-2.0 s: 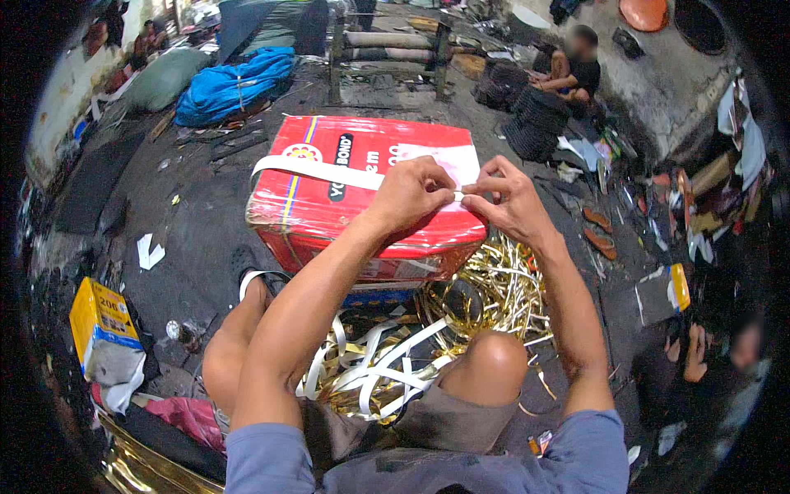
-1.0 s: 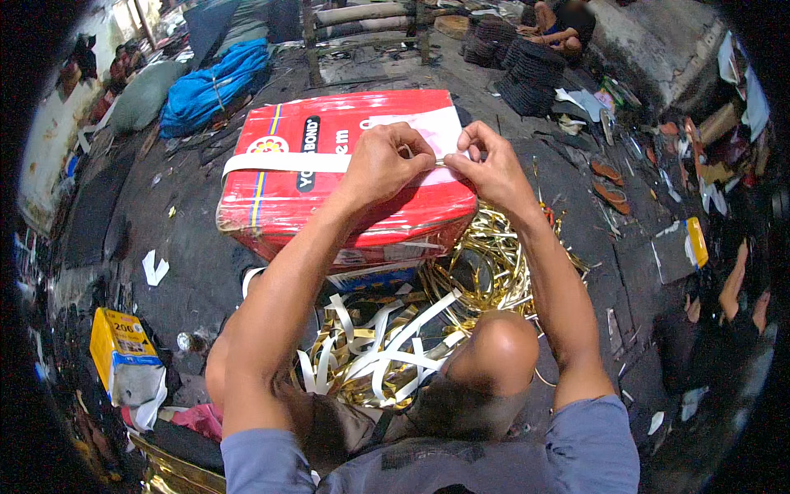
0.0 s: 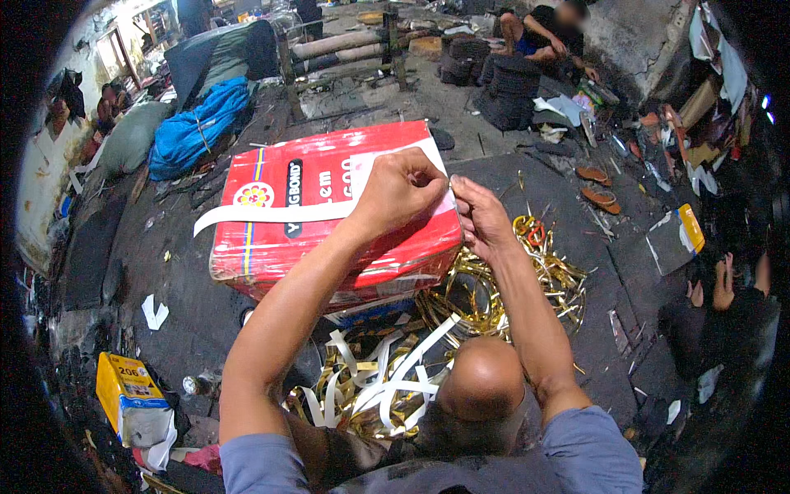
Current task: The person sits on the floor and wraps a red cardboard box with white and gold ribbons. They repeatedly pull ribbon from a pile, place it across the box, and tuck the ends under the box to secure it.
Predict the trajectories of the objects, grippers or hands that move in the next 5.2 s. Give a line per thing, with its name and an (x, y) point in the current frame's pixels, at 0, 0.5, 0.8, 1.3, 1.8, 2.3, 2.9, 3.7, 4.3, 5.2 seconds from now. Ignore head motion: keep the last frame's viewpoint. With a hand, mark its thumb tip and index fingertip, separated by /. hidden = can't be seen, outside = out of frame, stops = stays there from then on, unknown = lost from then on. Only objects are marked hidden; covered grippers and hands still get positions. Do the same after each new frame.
white and gold ribbon strip: (316, 212) (321, 214) (320, 217) (428, 198) (427, 238) (440, 238) (441, 237) (496, 232) hidden hidden
left hand: (441, 181)/(437, 182) (436, 184)/(433, 184) (432, 185)/(430, 186) (428, 184)/(426, 185) (425, 185)/(424, 185) (441, 182)/(440, 179) (419, 196)/(434, 179) (454, 325)/(453, 316) (415, 365)/(412, 350) (443, 345)/(437, 342)
right hand: (455, 176)/(455, 192) (437, 145)/(448, 166) (438, 166)/(436, 185) (433, 239)/(432, 248) (429, 268)/(435, 267) (448, 277)/(446, 281) (454, 280)/(456, 282) (553, 257)/(542, 262) (508, 339)/(510, 337) (471, 336)/(475, 320)

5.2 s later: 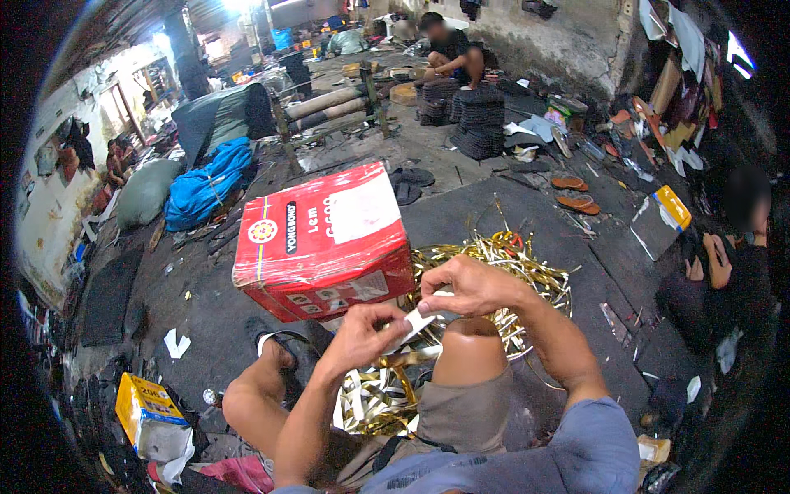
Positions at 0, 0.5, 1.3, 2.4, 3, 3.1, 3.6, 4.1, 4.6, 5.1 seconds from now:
white and gold ribbon strip: (401, 336) (393, 336) (313, 242) (302, 239) (304, 236) (306, 237) (309, 245) (313, 241) (315, 244) (407, 215)
left hand: (407, 325)/(406, 327) (414, 382)/(400, 315) (272, 218)/(263, 190) (387, 219)/(384, 217) (386, 217)/(385, 217) (385, 215)/(383, 214) (390, 210)/(388, 212) (395, 205)/(395, 209) stops
right hand: (423, 311)/(431, 303) (447, 302)/(450, 296) (383, 215)/(389, 203) (399, 221)/(398, 212) (397, 209)/(404, 201) (396, 207)/(403, 198) (404, 199)/(413, 210) (409, 168)/(409, 196) (407, 202)/(406, 211) (416, 257)/(415, 263)

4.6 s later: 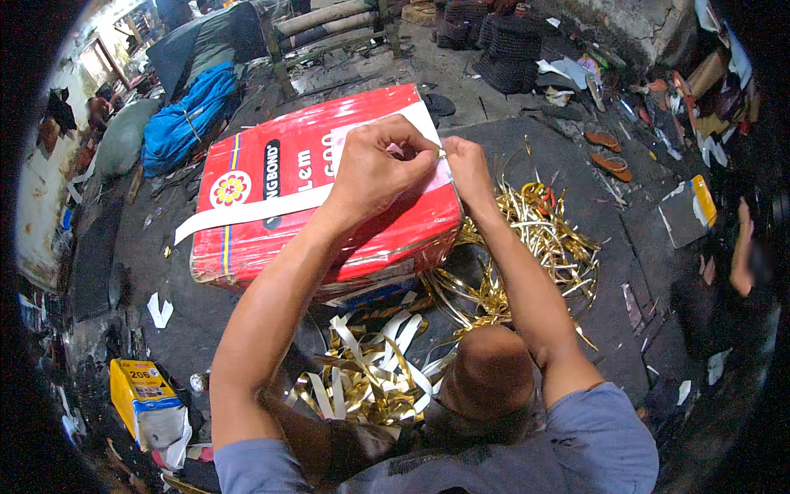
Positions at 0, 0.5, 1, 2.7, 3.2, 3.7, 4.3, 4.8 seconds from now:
white and gold ribbon strip: (306, 199) (434, 157) (438, 203) (478, 229) hidden hidden hidden hidden
white and gold ribbon strip: hidden hidden hidden hidden (406, 330) (394, 368) (264, 191) (279, 192)
left hand: (429, 155)/(428, 154) (427, 155)/(428, 154) (429, 154)/(425, 157) (443, 311)/(439, 299) (401, 344)/(395, 338) (418, 370)/(415, 350) (197, 203)/(194, 189) (409, 167)/(404, 147)
right hand: (437, 141)/(432, 152) (435, 205)/(432, 210) (441, 241)/(444, 248) (518, 243)/(515, 249) (554, 261)/(553, 258) (454, 372)/(432, 341) (409, 159)/(409, 142) (423, 165)/(426, 142)

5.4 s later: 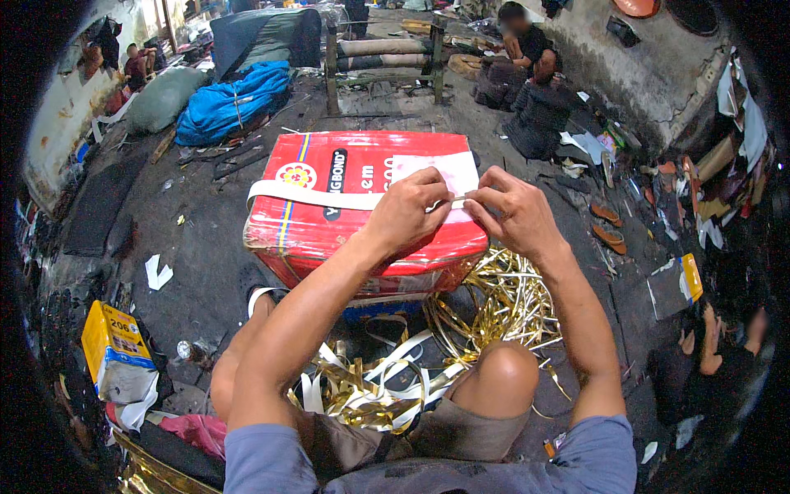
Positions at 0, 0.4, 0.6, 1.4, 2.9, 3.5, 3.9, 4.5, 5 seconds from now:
white and gold ribbon strip: (343, 201) (342, 198) (339, 198) (350, 202) (453, 228) (451, 245) (459, 246) (502, 318) hidden
left hand: (452, 204)/(452, 198) (459, 203)/(456, 195) (454, 198)/(449, 196) (466, 194)/(459, 196) (466, 193)/(466, 192) (462, 194)/(468, 191) (456, 203)/(469, 193) (454, 315)/(449, 309) (441, 350)/(436, 355)
right hand: (470, 208)/(473, 198) (474, 205)/(476, 193) (469, 197)/(472, 195) (474, 184)/(479, 203) (441, 273)/(444, 278) (446, 292)/(451, 294) (453, 297)/(461, 296) (543, 300)/(540, 304) (539, 329)/(538, 323)

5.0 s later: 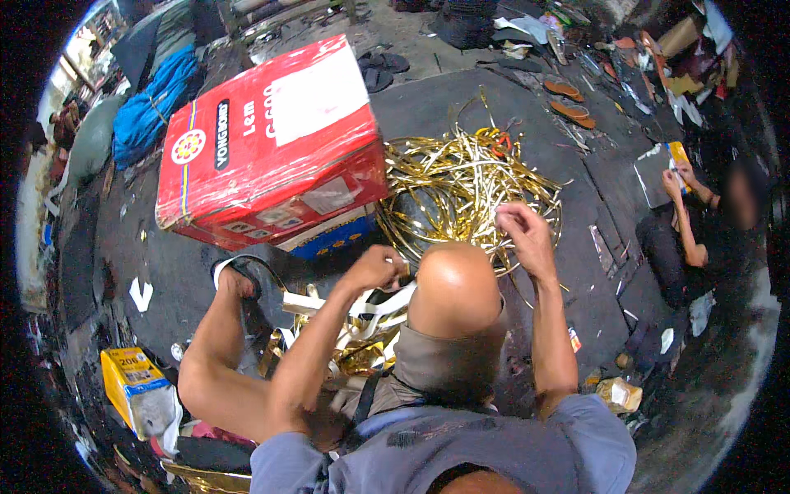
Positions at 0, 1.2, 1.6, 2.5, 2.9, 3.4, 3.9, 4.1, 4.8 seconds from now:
white and gold ribbon strip: (390, 294) (230, 156) (231, 151) (236, 153) (240, 149) (238, 150) (247, 153) (247, 153) (364, 113)
left hand: (402, 267)/(399, 273) (348, 100)/(336, 81) (339, 104)/(337, 100) (337, 98)/(334, 97) (346, 91)/(342, 93) stops
right hand: (498, 218)/(495, 212) (346, 96)/(351, 82) (354, 103)/(357, 94) (357, 90)/(359, 79) (361, 78)/(372, 97) (413, 96)/(401, 118) (367, 79)/(374, 82) (365, 86)/(366, 91) (387, 158)/(388, 162)

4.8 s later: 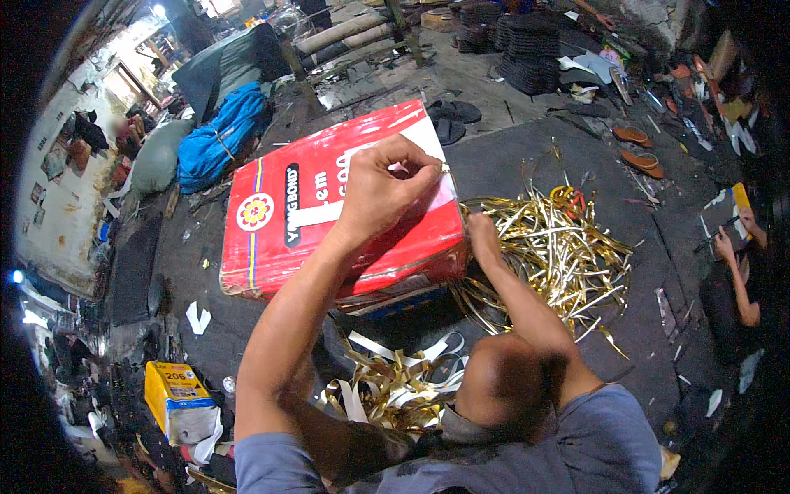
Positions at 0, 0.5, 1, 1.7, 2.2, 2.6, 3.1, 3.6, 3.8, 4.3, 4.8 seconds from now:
white and gold ribbon strip: (449, 177) (460, 220) (463, 218) (512, 228) (494, 273) hidden hidden hidden hidden hidden hidden
white and gold ribbon strip: hidden hidden hidden hidden hidden (418, 376) (288, 283) (280, 214) (297, 199) (299, 195) (303, 196)
left hand: (436, 169)/(434, 170) (438, 170)/(438, 171) (431, 179)/(444, 165) (440, 187)/(445, 159) (456, 335)/(447, 315) (477, 367)/(474, 355) (246, 300)/(250, 300) (224, 211)/(222, 204) (227, 180)/(211, 170) (429, 167)/(421, 155) (437, 169)/(431, 169)
right hand: (469, 219)/(470, 223) (476, 256)/(477, 262) (484, 259)/(484, 266) (505, 260)/(512, 259) (534, 252)/(535, 255) (553, 278)/(546, 249) (434, 263)/(433, 258) (411, 186)/(427, 183) (436, 159)/(441, 156) (449, 152)/(450, 141) (454, 157)/(452, 149)

